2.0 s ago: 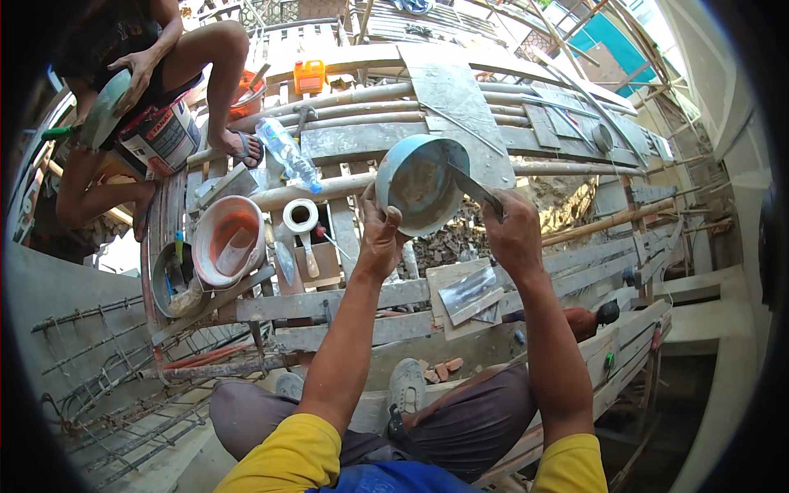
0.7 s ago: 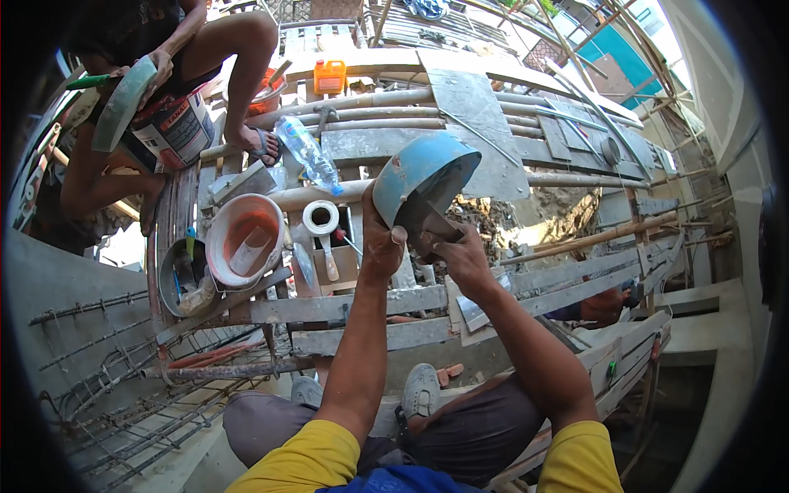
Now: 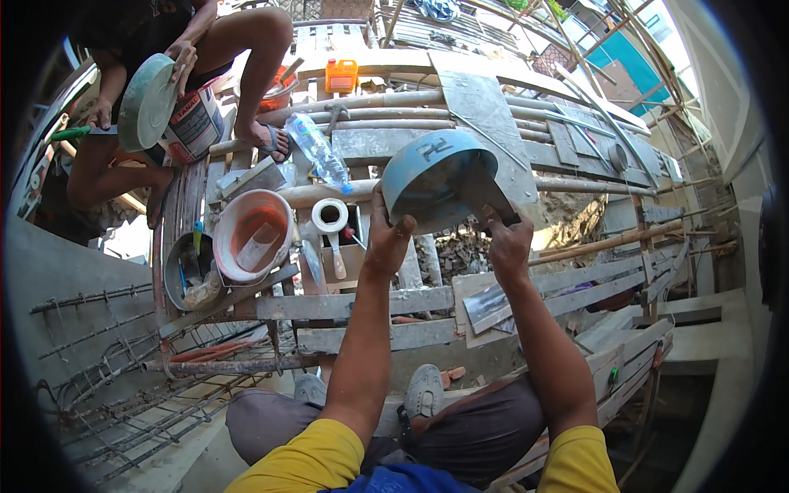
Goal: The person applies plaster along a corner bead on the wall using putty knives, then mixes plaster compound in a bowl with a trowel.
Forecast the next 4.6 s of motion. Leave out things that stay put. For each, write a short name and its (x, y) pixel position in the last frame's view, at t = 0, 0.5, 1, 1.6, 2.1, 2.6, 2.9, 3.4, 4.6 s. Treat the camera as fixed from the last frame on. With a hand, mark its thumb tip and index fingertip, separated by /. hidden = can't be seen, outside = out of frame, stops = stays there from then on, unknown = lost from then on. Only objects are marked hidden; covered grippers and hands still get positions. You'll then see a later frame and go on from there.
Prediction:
light blue plastic bowl: (438, 179) (437, 180) (400, 161) (369, 190) (451, 186) (460, 187) (456, 180) (448, 175) (454, 196)
wide putty knife with black grip: (488, 197) (449, 221) (444, 211) (431, 298) (507, 217) (456, 235) (471, 216) (501, 213) (446, 235)
left hand: (407, 222)/(394, 172) (404, 232)/(398, 175) (375, 215)/(359, 181) (354, 213)/(327, 201) (406, 230)/(405, 181) (408, 246)/(412, 187) (407, 241)/(424, 186) (390, 235)/(403, 181) (410, 240)/(414, 196)
right hand: (483, 212)/(479, 205) (457, 230)/(446, 207) (453, 226)/(440, 228) (439, 307)/(438, 303) (515, 232)/(511, 215) (453, 248)/(445, 241) (483, 225)/(467, 227) (504, 221)/(499, 214) (453, 237)/(439, 235)

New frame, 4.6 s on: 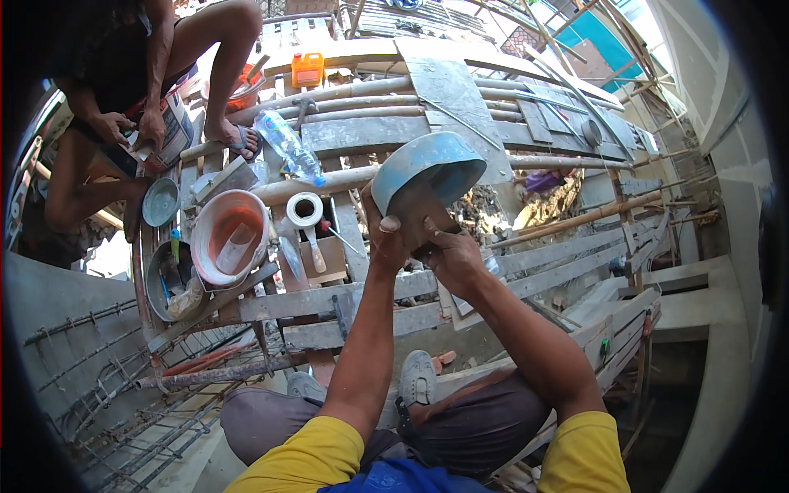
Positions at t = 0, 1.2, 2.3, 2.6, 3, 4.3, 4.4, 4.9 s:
light blue plastic bowl: (428, 176) (350, 177) (403, 159) (416, 165) (413, 167) (406, 159) (400, 160) (411, 164)
wide putty knife with black grip: (423, 217) (430, 279) (452, 189) (467, 176) (439, 201) (418, 207) (424, 185) (411, 215)
left hand: (386, 223)/(387, 180) (324, 210)/(317, 195) (337, 212)/(366, 168) (369, 202)/(381, 171) (373, 216)/(371, 168) (381, 225)/(360, 170) (352, 222)/(357, 169) (385, 219)/(378, 186)
right hand: (430, 218)/(416, 217) (443, 289)/(437, 283) (458, 189)/(450, 192) (474, 187)/(474, 179) (449, 206)/(441, 194) (417, 215)/(410, 215) (425, 206)/(421, 198) (413, 218)/(402, 218)

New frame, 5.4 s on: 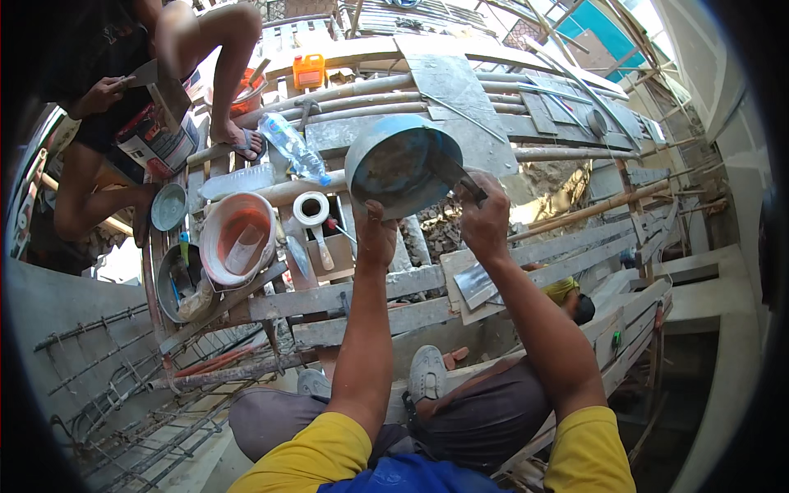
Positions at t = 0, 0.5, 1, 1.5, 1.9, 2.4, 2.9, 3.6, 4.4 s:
light blue plastic bowl: (403, 166) (414, 169) (412, 164) (410, 167) (412, 166) (346, 169) (348, 187) (405, 167) (413, 160)
wide putty knife with black grip: (456, 174) (434, 191) (433, 195) (421, 199) (442, 180) (442, 194) (417, 271) (457, 194) (435, 188)
left hand: (359, 205)/(368, 172) (376, 221)/(372, 174) (372, 225)/(364, 174) (373, 226)/(371, 176) (374, 227)/(376, 176) (321, 208)/(317, 190) (322, 213)/(315, 208) (354, 217)/(366, 174) (360, 225)/(379, 170)
right hand: (460, 185)/(455, 177) (443, 207)/(433, 188) (436, 202)/(427, 205) (421, 208)/(413, 210) (445, 196)/(443, 193) (444, 209)/(439, 213) (427, 281)/(425, 274) (471, 211)/(465, 197) (446, 200)/(441, 190)

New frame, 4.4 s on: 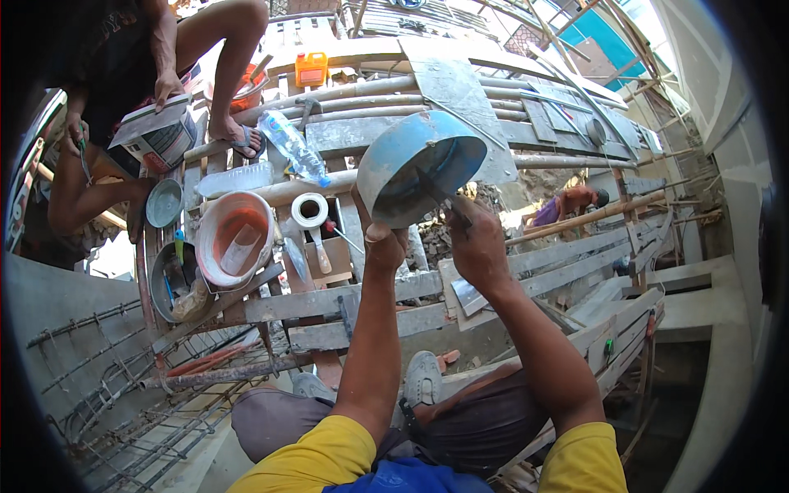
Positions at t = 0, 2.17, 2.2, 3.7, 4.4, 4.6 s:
light blue plastic bowl: (420, 168) (426, 172) (427, 172) (419, 176) (346, 182) (322, 210)
wide putty knife with black grip: (441, 197) (438, 204) (443, 199) (434, 207) (444, 206) (429, 256)
left hand: (365, 233)/(384, 175) (392, 233)/(374, 179) (393, 233)/(374, 179) (376, 234)/(387, 184) (313, 223)/(317, 203) (300, 227)/(292, 235)
right hand: (453, 210)/(448, 199) (440, 217)/(438, 211) (445, 213)/(444, 209) (443, 217)/(439, 204) (447, 221)/(440, 229) (437, 260)/(438, 262)

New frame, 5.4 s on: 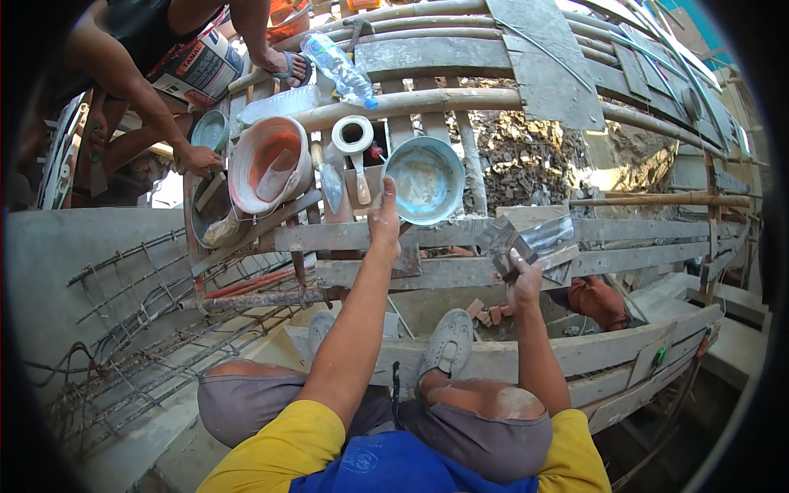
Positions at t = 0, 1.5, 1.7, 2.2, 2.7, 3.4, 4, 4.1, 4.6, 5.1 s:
light blue plastic bowl: (423, 180) (466, 255) (466, 255) (463, 255) (466, 256) (329, 29) (331, 16) (342, 3) (341, 4) (325, 5)
wide putty knife with black grip: (505, 245) (520, 229) (520, 227) (487, 249) (494, 255) (425, 37) outside outside outside outside
left hand: (386, 181)/(395, 186) (375, 142)/(363, 150) (342, 119)/(324, 129) (331, 95)/(310, 96) (432, 164)/(419, 156) (307, 73)/(313, 115) (318, 32)/(309, 62) (331, 20)/(320, 45) (333, 22)/(332, 44) (310, 30)/(316, 46)
right hand: (508, 255)/(506, 251) (524, 232)/(526, 231) (523, 229)/(523, 227) (492, 245)/(495, 246) (500, 257)/(509, 251) (440, 18)/(456, 31) outside outside outside outside

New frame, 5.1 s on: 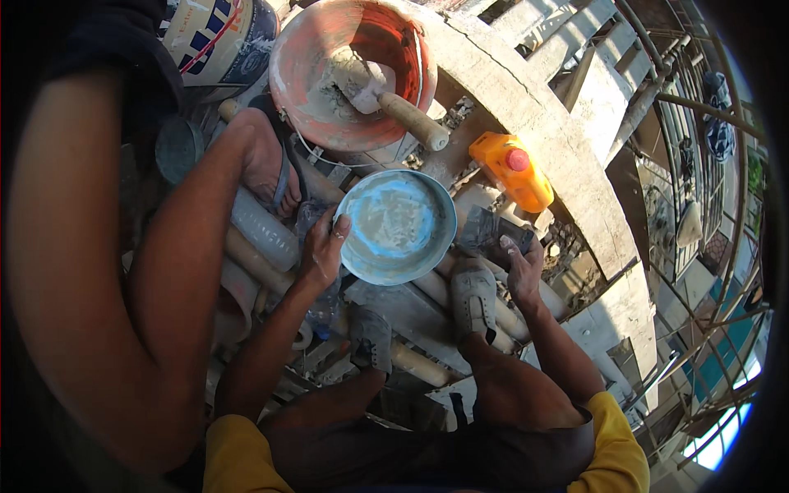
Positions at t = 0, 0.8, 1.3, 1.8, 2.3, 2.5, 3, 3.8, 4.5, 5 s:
light blue plastic bowl: (396, 227) (382, 307) (384, 267) (377, 246) (345, 300) stops
wide putty knife with black grip: (494, 234) (443, 303) (419, 311) stops
small orange jug with red cap: (512, 171) (512, 171) (511, 175) (508, 187) stops
orange bucket of plaster with wire handle: (353, 74) (353, 74) (353, 74) (353, 74) (355, 74) (354, 69) (375, 86) (382, 87) (382, 96) (378, 95)
trowel with wooden handle: (386, 100) (386, 100) (386, 100) (386, 100) (374, 108) (381, 97) (415, 78) (395, 102) (408, 142) (431, 115)
left hand: (346, 217)/(347, 209) (354, 266)/(342, 240) (363, 232)/(345, 217) (360, 210)/(349, 202) (330, 137)/(329, 136) (335, 122)/(329, 118) (341, 137)/(323, 121) (345, 136)/(322, 115) (344, 143)/(326, 126) (336, 149)/(312, 124)
right hand: (504, 239)/(503, 233) (450, 292)/(453, 280) (524, 194)/(545, 170) (530, 166)/(541, 154) (398, 111)/(414, 95) (421, 99)/(424, 88) (478, 109)/(480, 86) (447, 133)/(420, 106) (437, 156)/(435, 143) (449, 141)/(449, 128)

